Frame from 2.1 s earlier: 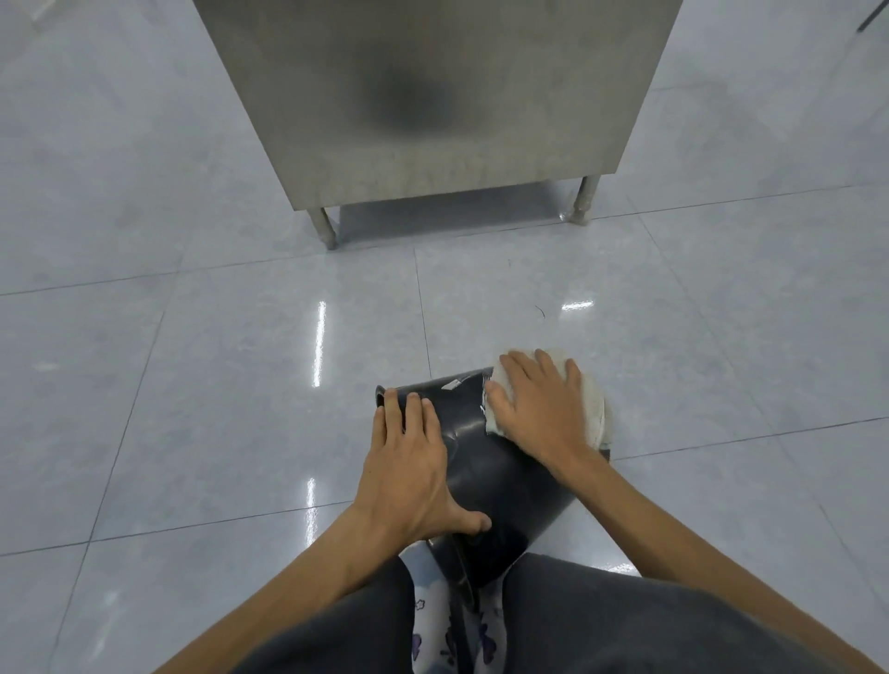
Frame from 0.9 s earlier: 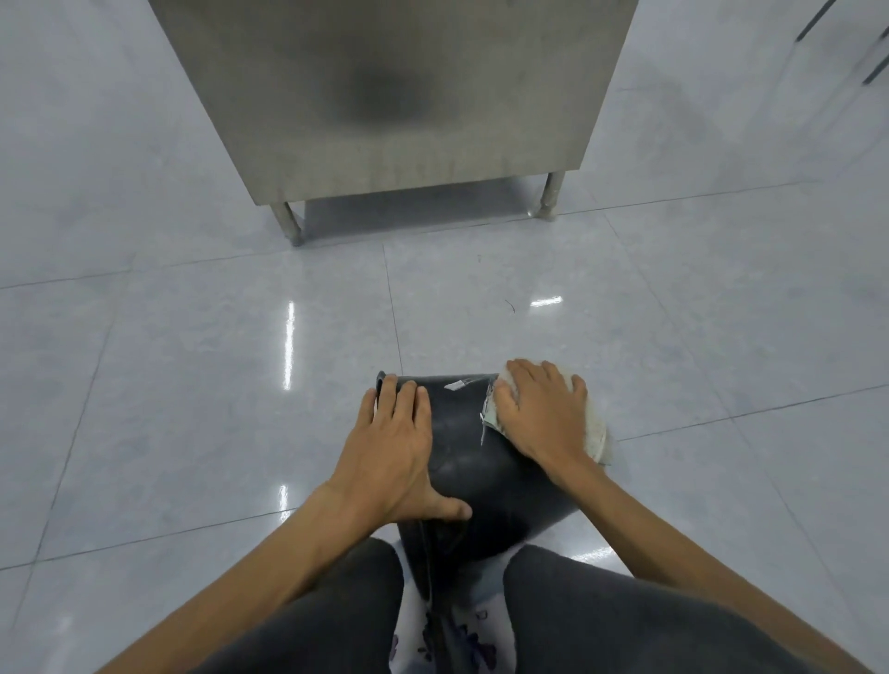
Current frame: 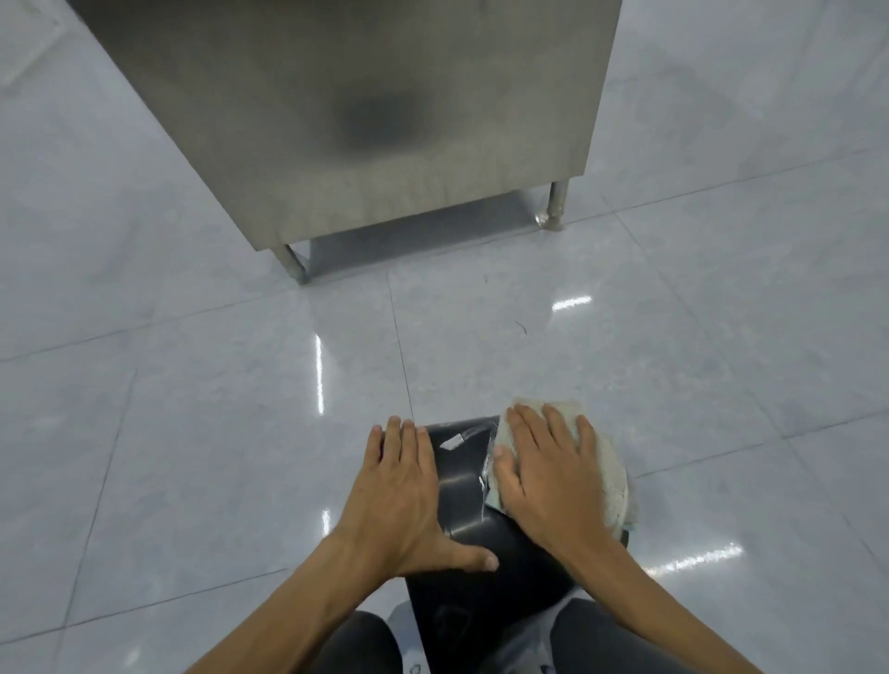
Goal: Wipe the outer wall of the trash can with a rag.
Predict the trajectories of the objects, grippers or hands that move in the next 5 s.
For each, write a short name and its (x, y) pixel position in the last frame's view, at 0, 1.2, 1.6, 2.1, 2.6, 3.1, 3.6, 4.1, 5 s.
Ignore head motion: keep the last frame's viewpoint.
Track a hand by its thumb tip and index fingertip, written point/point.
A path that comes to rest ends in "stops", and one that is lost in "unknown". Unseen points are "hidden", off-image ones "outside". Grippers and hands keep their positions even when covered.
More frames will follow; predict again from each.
folded light grey rag: (561, 472) (555, 483) (557, 462) (558, 456) (569, 439) (586, 487) (579, 507) (559, 464) (549, 477)
left hand: (496, 565)/(422, 422) (496, 575)/(420, 441) (498, 573)/(420, 438) (504, 578)/(422, 444) (518, 596)/(432, 440) (483, 574)/(432, 418) (486, 588)/(431, 434) (515, 609)/(437, 449) (506, 614)/(435, 459)
right hand: (505, 446)/(513, 416) (489, 478)/(510, 439) (495, 433)/(521, 427) (499, 426)/(521, 427) (510, 411)/(524, 425) (542, 456)/(555, 432) (535, 497)/(524, 449) (519, 416)/(537, 443) (494, 440)/(500, 440)

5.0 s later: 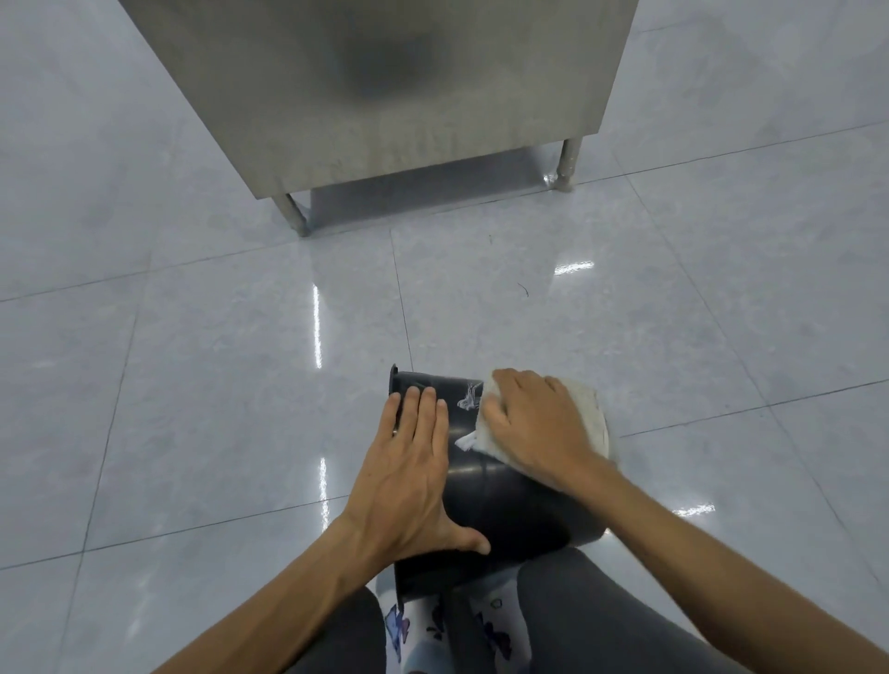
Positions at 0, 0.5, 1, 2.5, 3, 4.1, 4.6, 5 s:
black plastic trash can: (493, 475) (483, 478) (490, 489) (477, 492) (481, 493) (461, 513) (460, 518) (454, 519)
folded light grey rag: (545, 431) (546, 445) (521, 409) (514, 404) (527, 430) (518, 481) (494, 430) (518, 486)
left hand: (500, 548)/(438, 410) (479, 527)/(441, 381) (485, 540)/(445, 390) (466, 545)/(420, 391) (474, 555)/(422, 400) (458, 546)/(410, 412) (459, 563)/(390, 417) (458, 556)/(392, 421)
right hand: (494, 395)/(499, 396) (493, 437)/(496, 398) (470, 371)/(476, 398) (452, 371)/(461, 395) (461, 400)/(467, 383) (458, 477)/(475, 426) (445, 401)/(462, 428) (470, 474)/(478, 436)

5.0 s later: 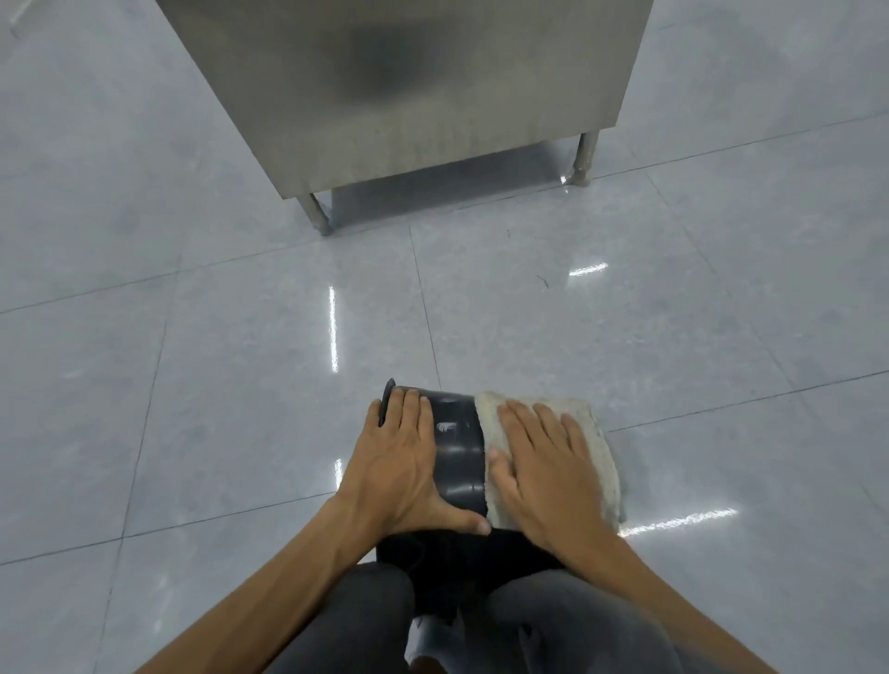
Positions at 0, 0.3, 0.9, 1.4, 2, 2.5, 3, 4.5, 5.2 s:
black plastic trash can: (486, 493) (486, 483) (483, 447) (475, 463) (443, 433) (438, 424) (441, 424) (434, 440) (434, 455)
folded light grey rag: (547, 463) (530, 419) (553, 429) (542, 457) (519, 445) (485, 400) (474, 362) (459, 389) (478, 420)
left hand: (492, 527)/(421, 402) (487, 511)/(417, 398) (496, 440)/(428, 368) (489, 475)/(418, 369) (447, 447)/(385, 348) (442, 449)/(379, 350) (445, 442)/(366, 361) (431, 460)/(379, 358) (438, 472)/(362, 370)
right hand: (500, 451)/(505, 416) (491, 385)/(501, 410) (511, 416)/(522, 380) (501, 460)/(515, 419) (479, 478)/(494, 438) (447, 393)/(446, 358) (415, 326)/(428, 354) (396, 380)/(415, 359) (428, 436)/(430, 389)

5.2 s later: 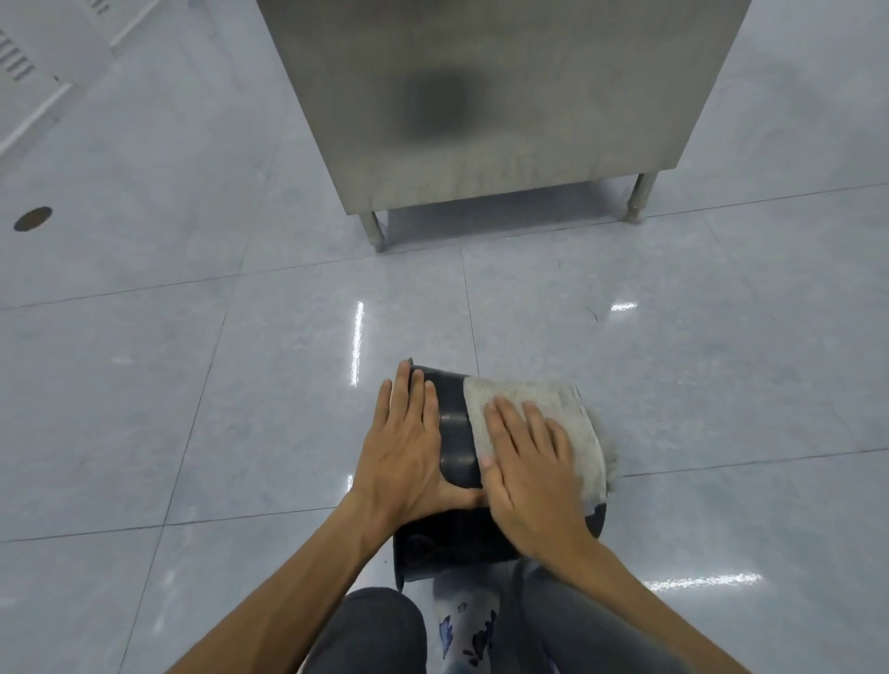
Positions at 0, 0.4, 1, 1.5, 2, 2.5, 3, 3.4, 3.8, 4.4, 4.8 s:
black plastic trash can: (495, 475) (501, 488) (493, 451) (505, 478) (497, 465) (491, 462) (491, 433) (489, 422) (499, 455) (496, 437) (500, 470)
folded light grey rag: (539, 445) (540, 418) (554, 457) (535, 405) (559, 468) (556, 494) (553, 449) (550, 434) (549, 400) (555, 413) (533, 423)
left hand: (500, 492)/(426, 383) (504, 531)/(428, 418) (496, 450)/(437, 370) (507, 503)/(425, 393) (499, 469)/(447, 370) (491, 419)/(442, 359) (496, 389)/(435, 370) (499, 379)/(438, 354) (498, 443)/(430, 378) (504, 415)/(439, 351) (503, 471)/(438, 387)
right hand: (489, 455)/(490, 409) (485, 376)/(492, 400) (513, 462)/(520, 416) (500, 371)/(503, 392) (520, 469)/(534, 422) (508, 514)/(530, 474) (511, 454)/(528, 411) (510, 437)/(529, 393) (508, 367)/(511, 370) (520, 403)/(525, 373) (483, 393)/(485, 376)

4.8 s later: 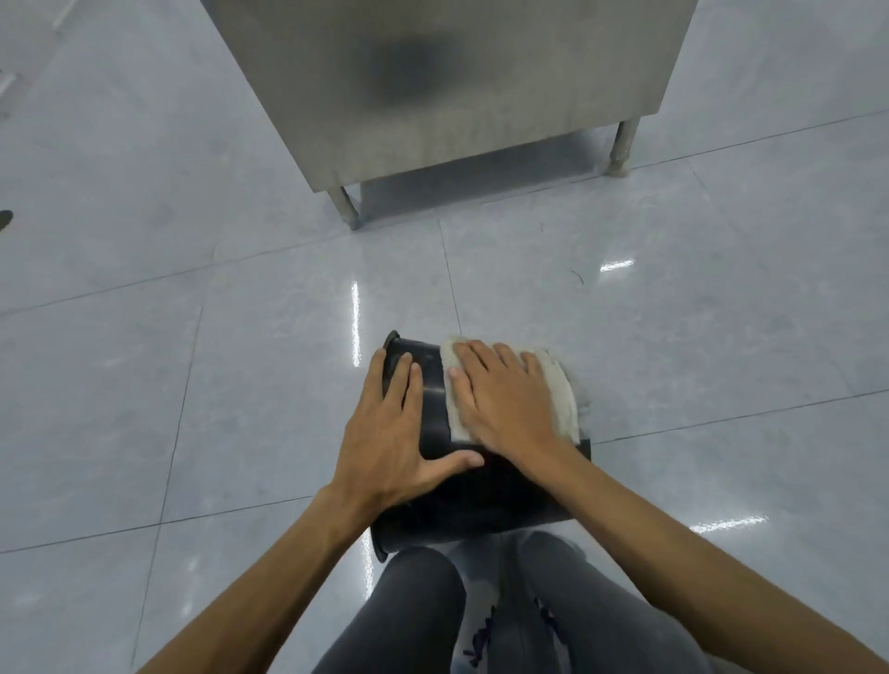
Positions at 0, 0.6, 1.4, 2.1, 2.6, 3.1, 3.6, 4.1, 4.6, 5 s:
black plastic trash can: (479, 447) (478, 450) (476, 461) (482, 459) (477, 458) (481, 466) (491, 425) (494, 430) (479, 420) (480, 424)
folded light grey rag: (514, 396) (494, 416) (477, 390) (530, 393) (533, 442) (535, 452) (514, 362) (492, 419) (497, 427) (496, 419)
left hand: (481, 449)/(413, 367) (459, 421)/(405, 363) (461, 450)/(399, 397) (478, 469)/(403, 391) (463, 421)/(410, 362) (409, 392)/(385, 361) (408, 424)/(410, 437) (410, 370)/(412, 395) (391, 322)/(392, 330) (380, 340)/(377, 349)
right hand: (460, 369)/(463, 351) (443, 418)/(433, 374) (423, 364)/(413, 356) (481, 357)/(485, 354) (484, 449)/(495, 399) (485, 457)/(497, 405) (488, 329)/(488, 356) (439, 433)/(448, 375) (440, 479)/(455, 419) (448, 424)/(447, 375)

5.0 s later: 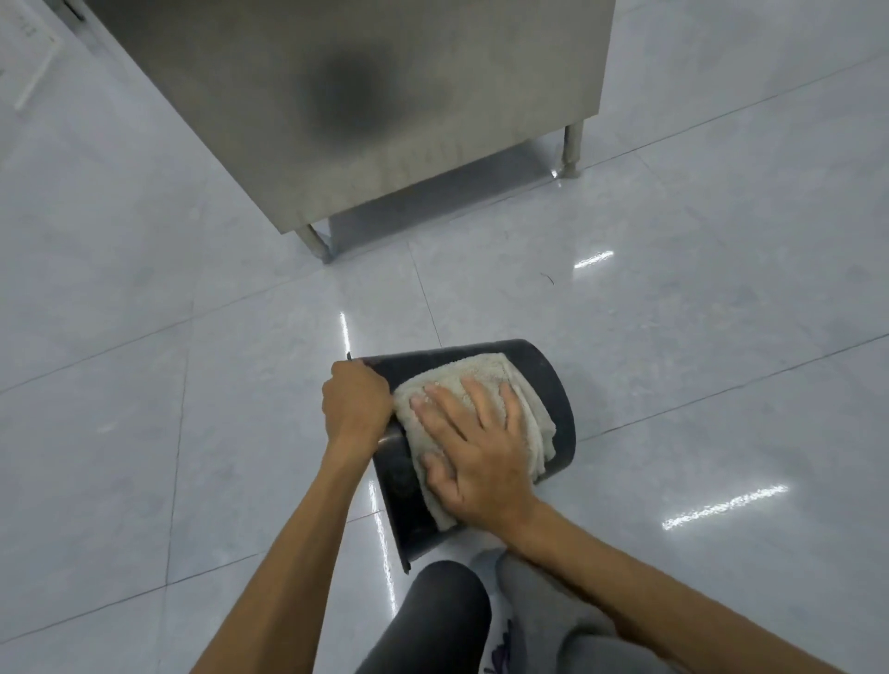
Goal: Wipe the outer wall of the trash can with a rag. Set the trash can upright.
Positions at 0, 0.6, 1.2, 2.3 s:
black plastic trash can: (464, 438) (492, 412) (480, 389) (451, 388)
folded light grey rag: (474, 431) (566, 359) hidden (539, 341)
left hand: (353, 369)/(353, 378) (542, 409)/(525, 423) (549, 451)/(543, 450) (464, 413)/(430, 381)
right hand: (427, 443)/(421, 395) (520, 318)/(514, 344) (555, 332)/(554, 351) (544, 346)/(537, 299)

